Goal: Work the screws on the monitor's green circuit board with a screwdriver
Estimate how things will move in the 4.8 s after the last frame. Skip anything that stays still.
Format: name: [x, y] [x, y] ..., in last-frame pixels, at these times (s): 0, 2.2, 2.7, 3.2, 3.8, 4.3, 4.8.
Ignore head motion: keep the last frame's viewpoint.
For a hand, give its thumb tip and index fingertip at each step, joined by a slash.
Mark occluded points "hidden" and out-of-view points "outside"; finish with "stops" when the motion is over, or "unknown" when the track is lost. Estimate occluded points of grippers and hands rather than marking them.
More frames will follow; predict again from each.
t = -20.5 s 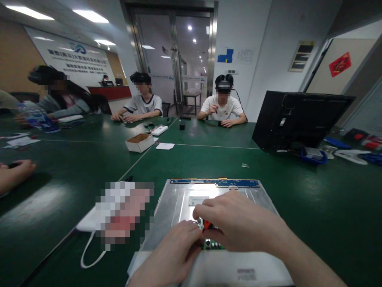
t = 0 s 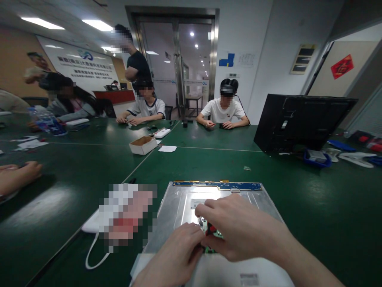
red and black screwdriver: [211, 228] [207, 236] [209, 233] [211, 230] [207, 232] [210, 222] [207, 227]
right hand: [208, 238]/[206, 227] [209, 239]/[203, 232] [203, 228]/[205, 225] [203, 236]/[204, 226] [207, 239]/[201, 231] [199, 227]/[208, 223] [209, 235]/[203, 225]

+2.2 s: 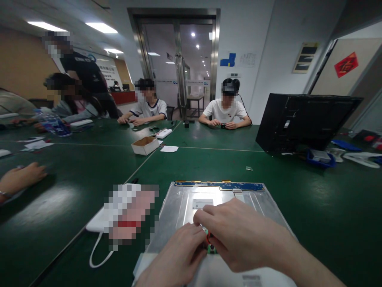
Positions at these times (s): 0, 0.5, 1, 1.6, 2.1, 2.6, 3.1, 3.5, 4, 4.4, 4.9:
red and black screwdriver: [208, 237] [210, 234] [212, 231] [209, 233] [211, 222] [209, 227] [210, 224] [209, 226] [211, 229] [213, 227] [212, 231]
right hand: [211, 240]/[204, 233] [204, 228]/[206, 225] [204, 236]/[205, 226] [209, 239]/[203, 232] [200, 228]/[209, 224] [210, 235]/[205, 226] [203, 231]/[208, 227] [204, 234]/[207, 226] [209, 238]/[205, 228] [205, 238]/[210, 228] [205, 240]/[209, 231]

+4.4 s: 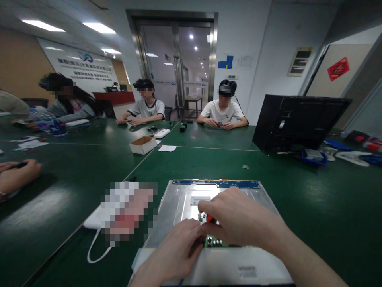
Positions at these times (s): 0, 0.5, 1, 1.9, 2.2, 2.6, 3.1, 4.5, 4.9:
left hand: [199, 246]/[208, 244] [200, 246]/[208, 244] [200, 245]/[208, 244] [201, 244]/[207, 243] [200, 245]/[206, 244] [201, 245]/[206, 246] [199, 241]/[198, 247] [202, 234]/[202, 238] [197, 242]/[194, 241]
right hand: [202, 230]/[208, 220] [203, 231]/[206, 224] [210, 232]/[203, 224] [200, 230]/[199, 219] [203, 225]/[202, 218] [202, 224]/[205, 217] [208, 225]/[206, 217] [208, 234]/[204, 225] [203, 226]/[204, 220]

